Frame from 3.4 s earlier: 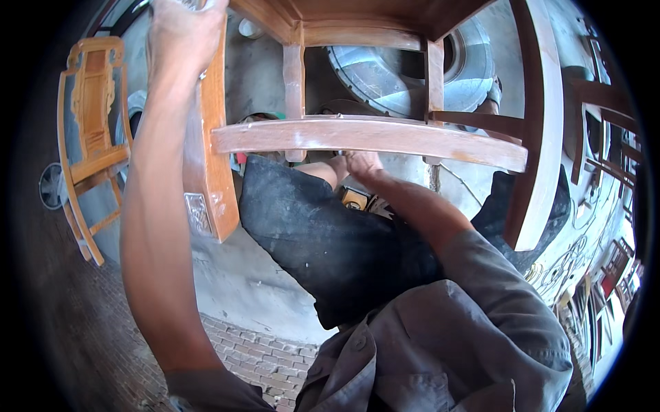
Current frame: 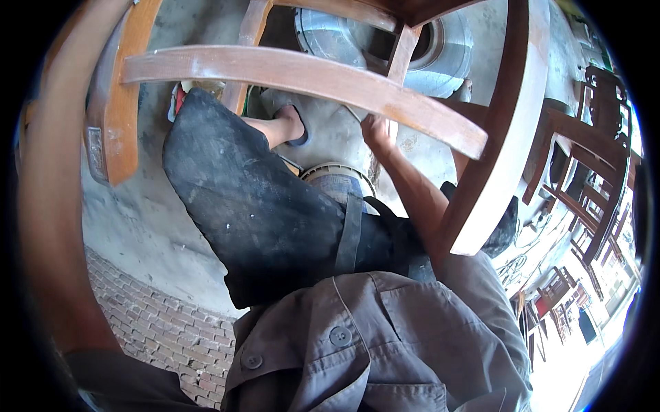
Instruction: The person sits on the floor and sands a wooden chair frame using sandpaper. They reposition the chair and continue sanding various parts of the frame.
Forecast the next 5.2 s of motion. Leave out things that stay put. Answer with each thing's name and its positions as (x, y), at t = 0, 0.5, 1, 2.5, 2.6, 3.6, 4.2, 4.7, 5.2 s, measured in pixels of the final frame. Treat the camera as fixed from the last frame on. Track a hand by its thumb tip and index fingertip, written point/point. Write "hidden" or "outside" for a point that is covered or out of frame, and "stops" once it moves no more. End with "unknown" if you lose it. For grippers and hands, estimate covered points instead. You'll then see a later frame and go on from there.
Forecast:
carved wooden chair frame: hidden hidden (345, 34) hidden hidden outside outside outside outside
worn pale yellow sandpaper: (368, 119) (369, 127) (384, 130) (380, 106) (380, 111) (393, 85) (392, 88) (390, 67) (401, 44)
right hand: (370, 115)/(369, 114) (367, 125)/(368, 114) (381, 141)/(382, 122) (380, 101)/(381, 107) (379, 104)/(380, 109) (387, 83)/(396, 83) (384, 94)/(392, 91) (385, 64)/(397, 69) (402, 44)/(408, 49)

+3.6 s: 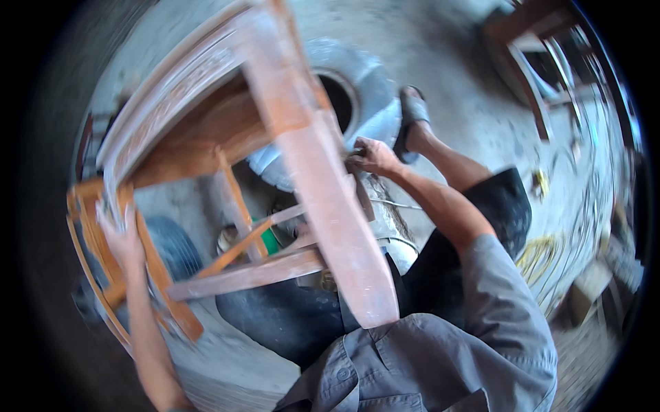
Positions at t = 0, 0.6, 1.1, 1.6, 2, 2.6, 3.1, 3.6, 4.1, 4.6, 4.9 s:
carved wooden chair frame: (247, 134) (253, 135) (247, 137) (243, 139) (245, 125) (236, 111) (237, 115) (242, 113) (239, 109) (237, 112) (236, 114)
worn pale yellow sandpaper: (356, 154) (350, 164) (342, 143) (336, 115) (344, 99) (328, 100) (328, 108) (328, 96) (327, 81) (332, 107) (329, 99)
right hand: (349, 159)/(358, 151) (348, 175)/(353, 166) (336, 145)/(350, 138) (335, 115)/(344, 113) (347, 101)/(352, 100) (326, 99)/(331, 100) (324, 105)/(333, 111) (323, 99)/(329, 102) (319, 84)/(326, 86) (324, 102)/(332, 102) (323, 102)/(334, 103)

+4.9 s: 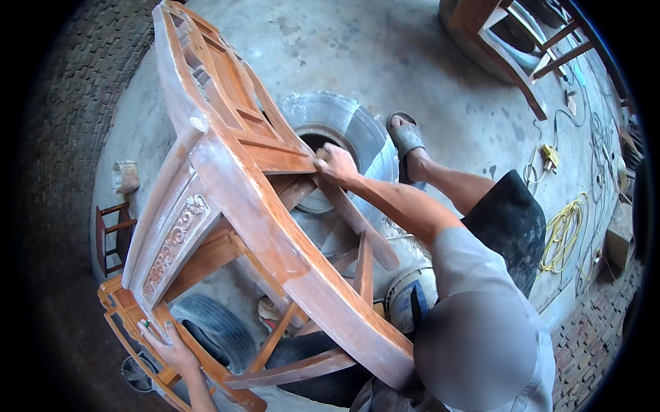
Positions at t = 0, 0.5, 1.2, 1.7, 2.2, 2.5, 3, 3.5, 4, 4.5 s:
carved wooden chair frame: (237, 201) (245, 198) (251, 225) (258, 226) (239, 244) (235, 253) stops
worn pale yellow sandpaper: (322, 156) (332, 169) (334, 163) (365, 202) (400, 181) (484, 360) (333, 395) (315, 356) hidden hidden
cigarette in green holder: (145, 324) (146, 322) (138, 345) (149, 353) (142, 387) outside outside outside stops
left hand: (163, 323)/(139, 323) (165, 324)/(141, 323) (172, 320)/(143, 321) (169, 315)/(141, 317) (166, 323)/(137, 330) outside outside (311, 363)/(309, 357) (328, 307)/(329, 305) (334, 326)/(328, 327)
right hand: (317, 162)/(328, 158) (323, 174)/(336, 169) (327, 171)/(344, 161) (363, 214)/(369, 195) (414, 180)/(415, 176) (481, 362)/(477, 343) (331, 395)/(335, 387) (326, 392)/(317, 381) (342, 380)/(338, 376) (334, 382)/(329, 377)

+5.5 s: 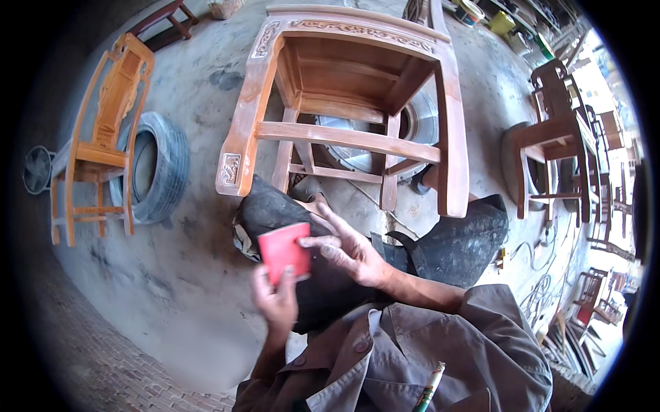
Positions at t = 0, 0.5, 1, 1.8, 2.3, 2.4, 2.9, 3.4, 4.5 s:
red sandpaper piece: (285, 252) (346, 243) (362, 219) (375, 217) (495, 116) (456, 80) hidden hidden hidden
gray sandpaper piece: (244, 208) (244, 208) (244, 208) (244, 208) (244, 208) (244, 208) (244, 208) (244, 208) (233, 234)
cigarette in green holder: (430, 387) (430, 387) (430, 387) (334, 275) (426, 349) (426, 353) (434, 353) stops
left hand: (282, 269)/(271, 262) (348, 251)/(349, 260) (360, 302)/(377, 271) (303, 374)/(367, 323) outside/(425, 363) outside/(410, 384) (255, 257)/(250, 250) (292, 262)/(282, 246) (243, 240)/(234, 228)
right hand: (326, 249)/(324, 207) (361, 273)/(348, 239) (369, 235)/(363, 219) (383, 225)/(379, 212) (493, 133)/(505, 107) (462, 94)/(471, 67) (429, 66)/(416, 53) (437, 66)/(426, 53) (411, 69)/(416, 52)

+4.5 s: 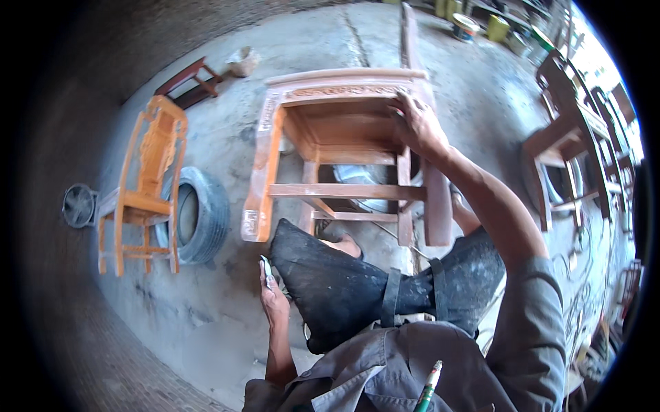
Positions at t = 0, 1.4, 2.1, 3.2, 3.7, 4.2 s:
gray sandpaper piece: (266, 272) (284, 203) (280, 221) (277, 189) (309, 186) (357, 192)
left hand: (272, 275)/(265, 266) (290, 223)/(277, 196) (290, 228)/(276, 206) (278, 208)/(273, 186) (326, 208)/(313, 180) (374, 213)/(371, 187)

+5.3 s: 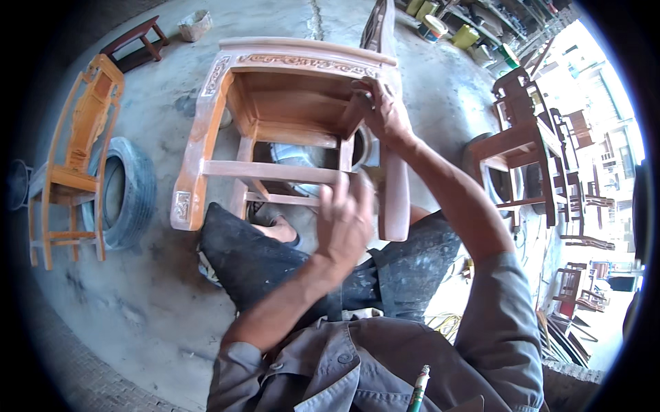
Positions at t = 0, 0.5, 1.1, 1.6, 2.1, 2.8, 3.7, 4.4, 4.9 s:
carved wooden chair frame: (297, 115) (296, 116) (291, 115) (295, 114) (299, 114) (302, 106) (302, 111) (287, 106) (298, 106)
red sandpaper piece: hidden hidden hidden hidden (407, 177) (414, 69) (411, 109) (380, 55) (378, 55)
gray sandpaper piece: (356, 181) (317, 159) (320, 178) (366, 185) (198, 101) (195, 103) (191, 100) (197, 109) (203, 106)
left hand: (350, 197)/(351, 173) (322, 201)/(308, 162) (321, 207)/(312, 182) (350, 214)/(359, 186) (201, 101)/(195, 103) (202, 100)/(197, 103) (199, 101)/(196, 102) (204, 111)/(201, 109) (207, 108)/(205, 110)
right hand: (366, 95)/(366, 84) (378, 95)/(377, 82) (365, 93)/(364, 81) (362, 96)/(362, 80) (406, 190)/(394, 165) (401, 81)/(395, 66) (409, 109)/(398, 95) (358, 77)/(349, 65) (367, 80)/(351, 60)

